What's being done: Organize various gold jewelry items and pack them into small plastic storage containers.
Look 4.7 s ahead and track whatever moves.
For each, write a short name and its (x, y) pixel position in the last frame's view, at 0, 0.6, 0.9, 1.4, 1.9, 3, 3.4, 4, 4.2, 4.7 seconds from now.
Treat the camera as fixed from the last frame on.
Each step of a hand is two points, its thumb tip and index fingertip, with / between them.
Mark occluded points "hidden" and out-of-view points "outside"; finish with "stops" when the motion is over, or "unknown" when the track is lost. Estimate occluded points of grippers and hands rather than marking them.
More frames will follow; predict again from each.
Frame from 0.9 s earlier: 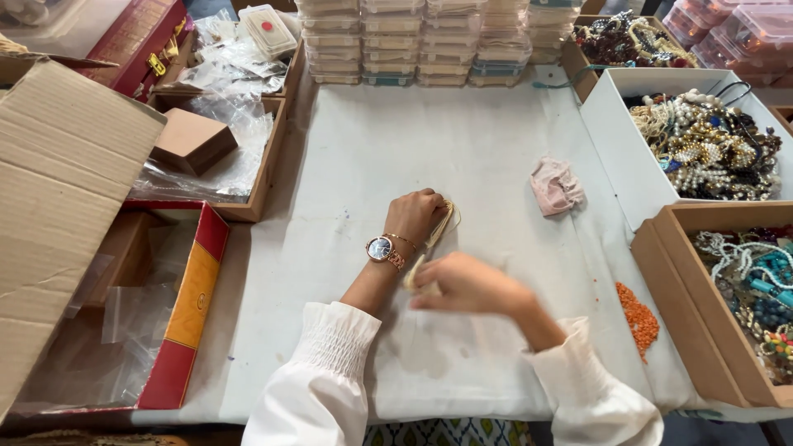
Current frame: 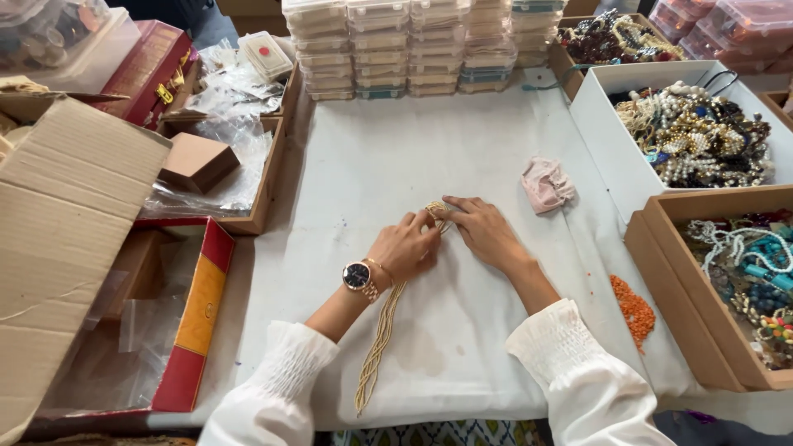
gold multi-strand chain necklace: (395, 295) (402, 199) (421, 199) (444, 199) (468, 202) (448, 227) (431, 255) (433, 243) (432, 248) (410, 211)
left hand: (429, 251)/(431, 232) (377, 190)/(377, 190) (399, 167)/(399, 167) (496, 189)/(494, 187) (430, 196)/(434, 194) (438, 214)/(432, 218) (440, 216)/(436, 215) (460, 280)/(442, 268) (416, 281)/(397, 278) (396, 224)/(384, 221)
right hand: (458, 222)/(437, 207) (458, 222)/(442, 209) (458, 225)/(441, 208) (461, 227)/(458, 216) (459, 222)/(448, 206) (461, 278)/(461, 269) (466, 199)/(466, 196) (463, 228)/(442, 216) (465, 226)/(445, 213) (466, 225)/(447, 211)

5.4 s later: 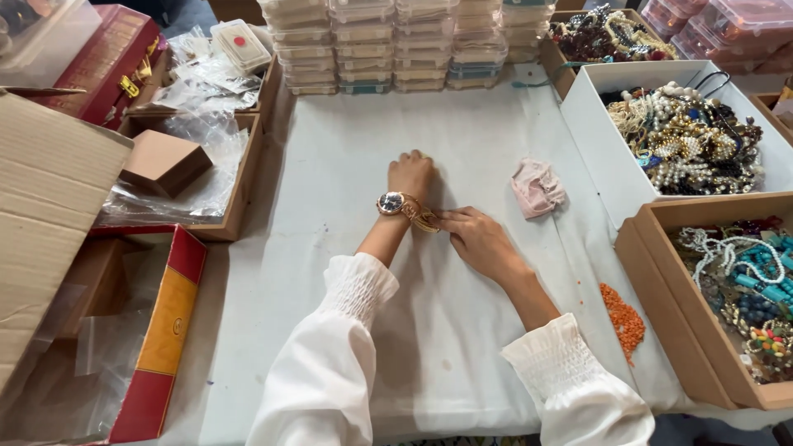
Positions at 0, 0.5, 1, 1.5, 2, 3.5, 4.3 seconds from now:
gold multi-strand chain necklace: (425, 219) (479, 212) (430, 218) (439, 217) (432, 234) (426, 219) (426, 220)
left hand: (422, 170)/(419, 169) (467, 199)/(474, 198) (421, 219)/(423, 208) (437, 226)/(428, 223) (434, 227)/(428, 219) (417, 209)/(419, 205) (417, 210)/(414, 208)
right hand: (456, 234)/(436, 221) (453, 237)/(443, 229) (457, 222)/(445, 208) (466, 224)/(468, 221) (449, 217)/(448, 209) (438, 236)/(431, 222) (440, 229)/(436, 208)

